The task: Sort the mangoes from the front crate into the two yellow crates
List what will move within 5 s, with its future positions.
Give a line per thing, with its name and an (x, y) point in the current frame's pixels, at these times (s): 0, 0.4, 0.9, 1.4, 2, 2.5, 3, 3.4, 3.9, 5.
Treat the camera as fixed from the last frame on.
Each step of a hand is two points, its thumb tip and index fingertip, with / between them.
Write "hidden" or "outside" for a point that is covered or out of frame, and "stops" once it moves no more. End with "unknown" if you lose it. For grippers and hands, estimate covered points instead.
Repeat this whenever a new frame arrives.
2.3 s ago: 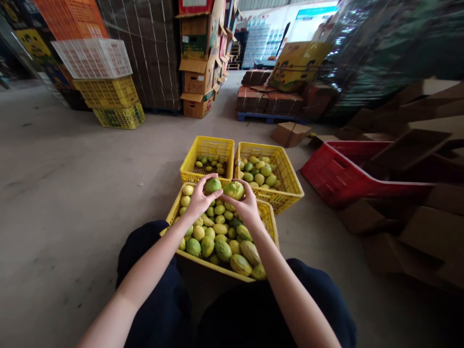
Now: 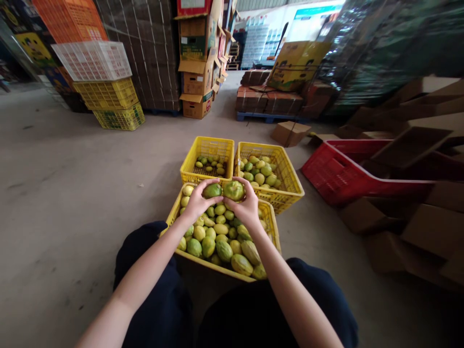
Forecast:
small green mango: (212, 191) (212, 187) (214, 188) (213, 190) (210, 190) (224, 188) hidden hidden hidden hidden
bumpy yellow-green mango: (233, 190) (233, 191) (233, 192) (231, 192) (237, 191) (258, 190) (221, 216) (249, 193) hidden hidden
left hand: (226, 197)/(220, 181) (224, 195)/(212, 174) (225, 196)/(218, 176) (225, 198)/(217, 177) (207, 179)/(212, 183) (215, 181)/(222, 191) (193, 175)/(198, 171) (186, 178)/(190, 173) (183, 180)/(186, 177) (189, 179)/(193, 174)
right hand: (224, 196)/(232, 180) (222, 195)/(231, 181) (222, 196)/(230, 181) (222, 197)/(229, 181) (226, 191)/(234, 181) (249, 182)/(253, 180) (212, 222)/(223, 213) (244, 185)/(245, 192) (226, 200)/(228, 198) (222, 216)/(224, 207)

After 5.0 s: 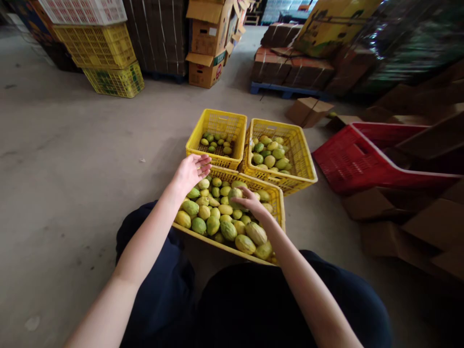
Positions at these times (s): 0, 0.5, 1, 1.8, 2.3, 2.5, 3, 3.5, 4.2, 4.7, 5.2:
green mango with pale streaks: (236, 196) (286, 181) (306, 186) (290, 182) (302, 186) (302, 188) (299, 189) (296, 186) (293, 181) (269, 185) (265, 189)
large pale yellow-green mango: (256, 233) (256, 233) (260, 237) (229, 206) (232, 199) (231, 200) (234, 200) (242, 196) (242, 172) (240, 183) (233, 185)
left hand: (200, 158)/(205, 153) (231, 178)/(237, 178) (276, 241)/(268, 234) (238, 202)/(237, 205) (242, 195)/(233, 193) (238, 201)/(230, 194) (241, 209)/(238, 197) (245, 189)/(239, 187) (246, 163)/(256, 163) (234, 165)/(245, 172) (226, 161)/(243, 162)
right hand: (231, 199)/(234, 189) (297, 165)/(283, 165) (319, 169)/(306, 169) (301, 166)/(290, 168) (314, 171)/(303, 172) (314, 171)/(304, 172) (311, 174)/(306, 175) (307, 171)/(299, 170) (308, 161)/(292, 161) (284, 173)/(267, 167) (279, 178)/(262, 170)

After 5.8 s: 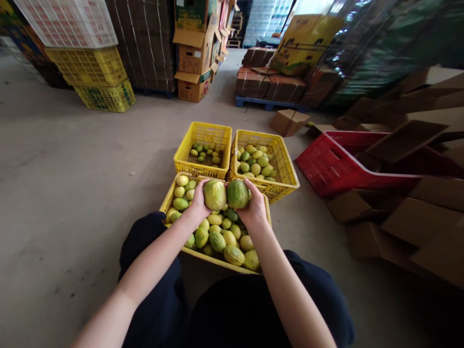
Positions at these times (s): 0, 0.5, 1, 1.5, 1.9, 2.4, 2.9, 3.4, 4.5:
green mango with pale streaks: (238, 194) (248, 191) (242, 191) (232, 190) (220, 188) (207, 185) (212, 195) (209, 204) (205, 205)
large pale yellow-green mango: (215, 194) (205, 184) (201, 187) (199, 190) (214, 197) (226, 194) (234, 198) (235, 212) (234, 210)
left hand: (209, 178)/(217, 180) (196, 170)/(210, 174) (194, 174)/(204, 177) (191, 175)/(205, 175) unknown
right hand: (242, 178)/(238, 179) (251, 176)/(247, 178) (244, 178)/(241, 179) (236, 174)/(233, 175) (208, 195)/(212, 179) (210, 202)/(226, 179) (247, 187)/(233, 185) (240, 208)/(228, 196) (243, 224)/(274, 178)

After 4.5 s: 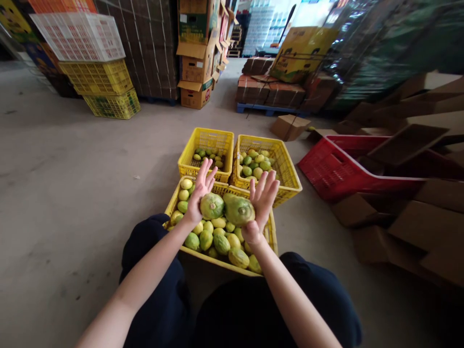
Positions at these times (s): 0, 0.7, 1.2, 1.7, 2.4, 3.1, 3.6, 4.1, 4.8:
green mango with pale streaks: (212, 206) (209, 199) (209, 195) (206, 190) (208, 188) (207, 194) (210, 203) (216, 198) (203, 191)
large pale yellow-green mango: (239, 210) (227, 205) (228, 201) (234, 196) (240, 196) (241, 198) (237, 209) (233, 202) (237, 195)
left hand: (206, 181)/(209, 159) (200, 180)/(213, 175) (203, 187)/(208, 185) (203, 186)/(209, 180) (202, 180)/(214, 181) (201, 179)/(209, 181) (204, 186)/(220, 195) (211, 179)/(214, 182) (196, 179)/(205, 178)
right hand: (248, 222)/(276, 179) (227, 191)/(228, 186) (230, 192)/(229, 193) (239, 185)/(233, 186) (241, 188)/(236, 184) (250, 181)/(241, 186) (244, 193)/(235, 200) (234, 192)/(232, 187) (245, 183)/(237, 185)

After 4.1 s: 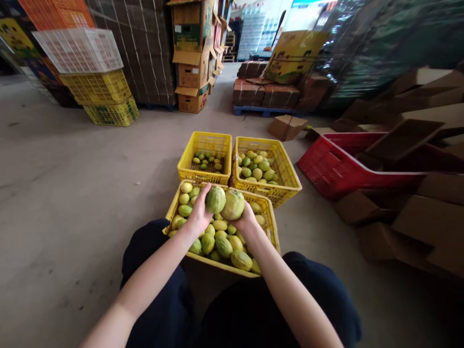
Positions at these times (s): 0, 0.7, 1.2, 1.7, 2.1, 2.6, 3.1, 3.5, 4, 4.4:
green mango with pale streaks: (215, 200) (202, 194) (203, 195) (201, 190) (201, 190) (204, 197) (222, 249) (221, 154) hidden hidden
large pale yellow-green mango: (232, 204) (237, 196) (229, 197) (236, 194) (243, 194) (246, 201) (270, 191) (263, 196) (264, 182) (264, 173)
left hand: (209, 182)/(213, 185) (195, 182)/(204, 181) (196, 183)/(204, 183) (196, 179)/(203, 179) (197, 185)/(205, 175) (202, 182)/(207, 180) (222, 202)/(227, 207) (208, 182)/(211, 182) (197, 185)/(201, 181) (189, 187)/(193, 183)
right hand: (233, 194)/(231, 189) (244, 185)/(235, 187) (233, 188)/(228, 187) (233, 192)/(233, 180) (247, 180)/(238, 180) (251, 180)/(240, 180) (281, 176)/(270, 172) (273, 183)/(263, 179) unknown

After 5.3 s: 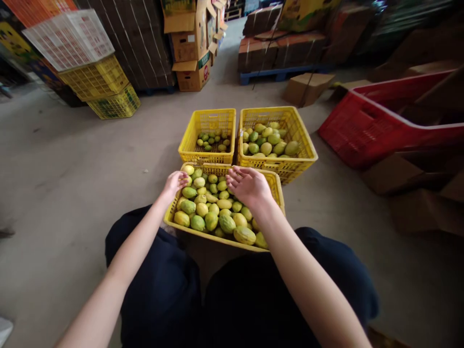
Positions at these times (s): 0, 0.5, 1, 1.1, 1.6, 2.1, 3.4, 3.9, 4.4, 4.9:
large yellow mango: hidden hidden (206, 188) (210, 180) (240, 184) (279, 181) (232, 181) (222, 185) (224, 184) (252, 174)
right hand: (237, 172)/(237, 166) (221, 175)/(222, 169) (232, 171)/(233, 165) (233, 167)/(232, 165) (243, 170)/(231, 167) (284, 169)/(275, 161) (239, 165)/(235, 169) (229, 171)/(219, 175) (228, 170)/(222, 175) (259, 162)/(252, 161)

